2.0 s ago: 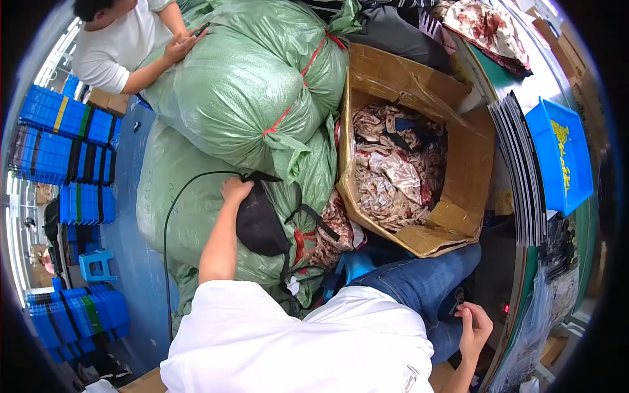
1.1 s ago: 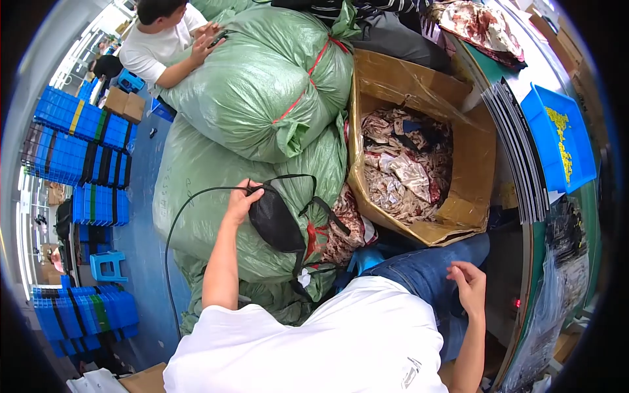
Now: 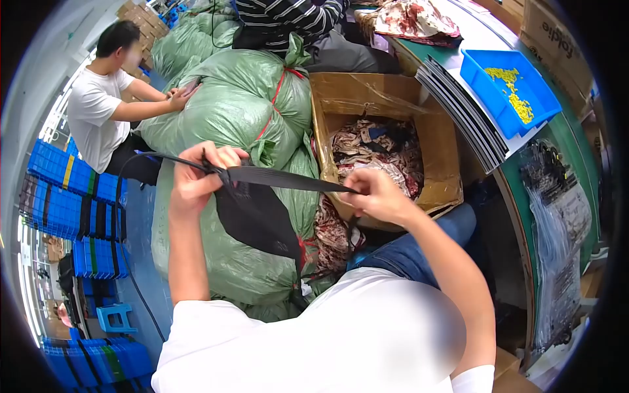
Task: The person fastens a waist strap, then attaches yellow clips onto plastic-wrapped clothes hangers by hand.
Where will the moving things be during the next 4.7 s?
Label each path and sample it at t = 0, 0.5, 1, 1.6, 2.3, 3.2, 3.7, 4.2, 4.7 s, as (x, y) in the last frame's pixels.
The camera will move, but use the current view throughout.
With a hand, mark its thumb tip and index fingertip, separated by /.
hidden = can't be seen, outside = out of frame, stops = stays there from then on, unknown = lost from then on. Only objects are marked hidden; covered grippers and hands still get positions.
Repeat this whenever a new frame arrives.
black waist pouch with strap: (255, 218) (297, 263) (302, 299) (365, 295) (433, 332) (426, 293) (385, 278) (390, 291) (386, 268)
left hand: (230, 188)/(221, 174) (296, 235)/(296, 228) (311, 283)/(317, 281) (350, 281)/(367, 263) (426, 322)/(440, 315) (410, 318)/(406, 324) (409, 290)/(405, 318) (423, 300)/(422, 326) (393, 272)/(384, 288)
right hand: (349, 200)/(348, 198) (431, 212)/(420, 230) (366, 308)/(354, 318) (400, 349)/(389, 361) (446, 344)/(437, 357) (428, 373)/(431, 368) (401, 386)/(403, 382) (392, 375)/(392, 371) (362, 385)/(360, 383)

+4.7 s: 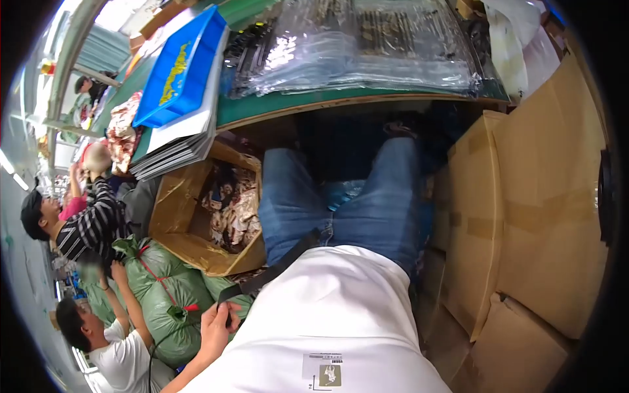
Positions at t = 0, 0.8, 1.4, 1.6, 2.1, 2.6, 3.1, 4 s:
black waist pouch with strap: (246, 289) (246, 263) (269, 242) (269, 240) (272, 236) stops
left hand: (222, 301)/(237, 310) (248, 265)/(254, 258) (264, 244)/(270, 238) (269, 240)/(276, 235) (273, 237)/(280, 233) stops
right hand: (410, 325)/(411, 323) (422, 296)/(421, 292) (385, 258)/(383, 258) (378, 254)/(379, 255) (393, 240)/(381, 237) (388, 237)/(385, 240) (417, 229)/(419, 239) (446, 236)/(449, 236)

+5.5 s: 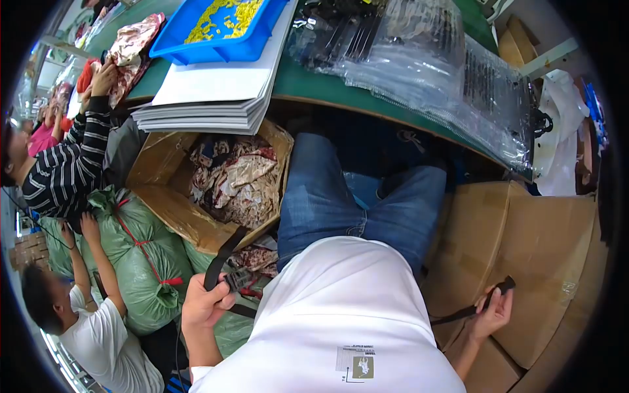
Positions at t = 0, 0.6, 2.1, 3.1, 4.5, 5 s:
black waist pouch with strap: (232, 282) (334, 230) (351, 230) hidden hidden hidden
left hand: (225, 287)/(224, 282) (340, 228)/(340, 232) (349, 229)/(348, 232) (332, 230)/(318, 221) (320, 49)/(323, 57) (325, 47)/(325, 48)
right hand: (499, 291)/(505, 279) (390, 231)/(383, 216) (383, 231)/(382, 225) (401, 248)/(393, 240) (428, 129)/(403, 121) (371, 166)/(372, 172)

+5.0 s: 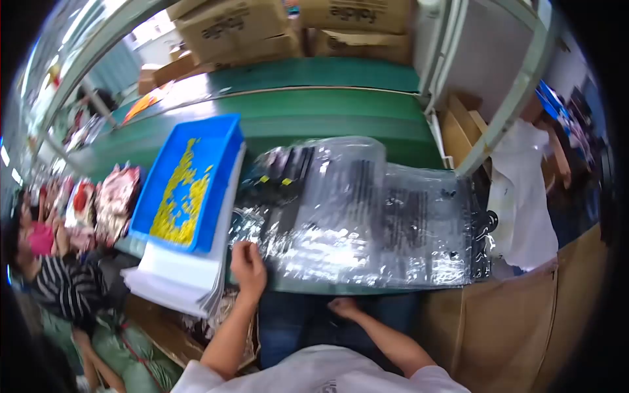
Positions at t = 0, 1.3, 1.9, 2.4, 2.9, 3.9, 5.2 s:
handful of yellow clips: hidden hidden (177, 180) (172, 179) (180, 195) (215, 256) (319, 335)
left hand: (253, 248)/(253, 247) (208, 193)/(201, 200) (164, 176)/(170, 174) (165, 184)/(164, 177) (165, 172)/(173, 171) (202, 243)/(220, 255) (328, 331)/(336, 337)
right hand: (329, 306)/(332, 310) (357, 310)/(357, 308) (357, 310)/(355, 309) (359, 314)/(357, 314) (359, 318)/(357, 317) (291, 320)/(289, 315) (352, 327)/(348, 323)

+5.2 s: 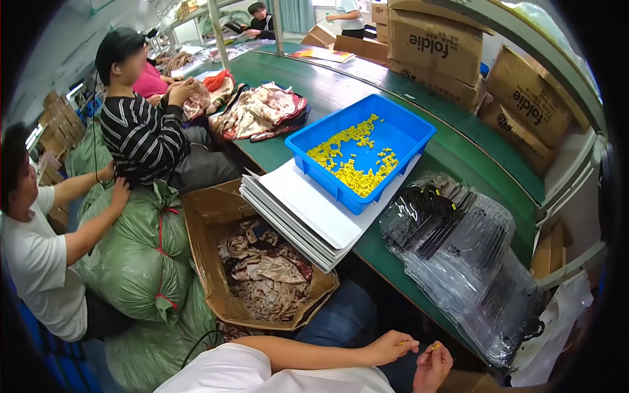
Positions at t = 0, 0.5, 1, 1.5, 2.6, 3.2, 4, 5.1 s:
handful of yellow clips: (403, 343) (424, 356) (478, 336) (520, 311) hidden hidden hidden hidden
small yellow clip: (435, 345) (460, 362) (494, 360) (548, 342) hidden hidden hidden hidden
clear plastic bag with black hanger: (501, 309) (501, 309) (501, 309) (501, 309) (510, 304) (514, 303) (506, 304) (503, 304)
left hand: (416, 343)/(414, 352) (441, 344)/(432, 359) (481, 333)/(476, 346) (530, 314)/(525, 322) (534, 321)/(533, 322) (533, 323)/(532, 323) (529, 320)/(531, 320) (528, 319)/(531, 318)
right hand: (436, 348)/(434, 344) (456, 364)/(452, 364) (492, 363)/(493, 357) (544, 346)/(547, 342) (545, 311)/(543, 312) (542, 320)/(541, 321) (538, 323)/(538, 322) (538, 323)/(538, 324)

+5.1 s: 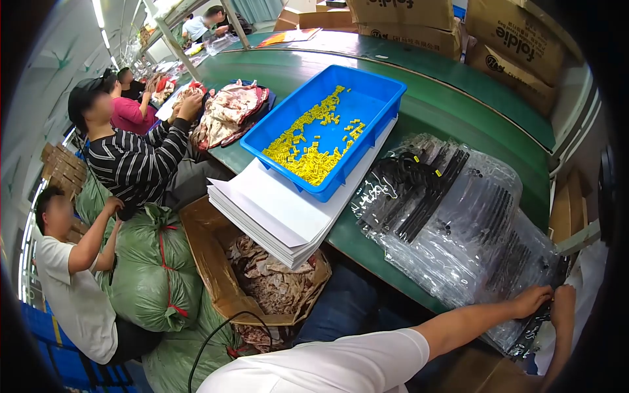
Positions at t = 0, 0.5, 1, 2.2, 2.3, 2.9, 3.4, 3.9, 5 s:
small yellow clip: hidden hidden hidden hidden hidden hidden (442, 352) (471, 342) (571, 302)
left hand: (546, 297)/(549, 296) (551, 286)/(553, 286) (452, 336)/(449, 349) (471, 315)/(463, 342) (472, 319)/(461, 346) (464, 332)/(447, 355) (460, 335)/(446, 354) (475, 334)/(463, 349) (566, 291)/(566, 290)
right hand: (559, 299)/(559, 300) (561, 301)/(561, 299) (587, 232)/(588, 222) (464, 343)/(466, 334) (462, 347)/(466, 338) (450, 355)/(453, 352) (448, 355)/(449, 350) (471, 351)/(477, 344) (572, 304)/(573, 301)

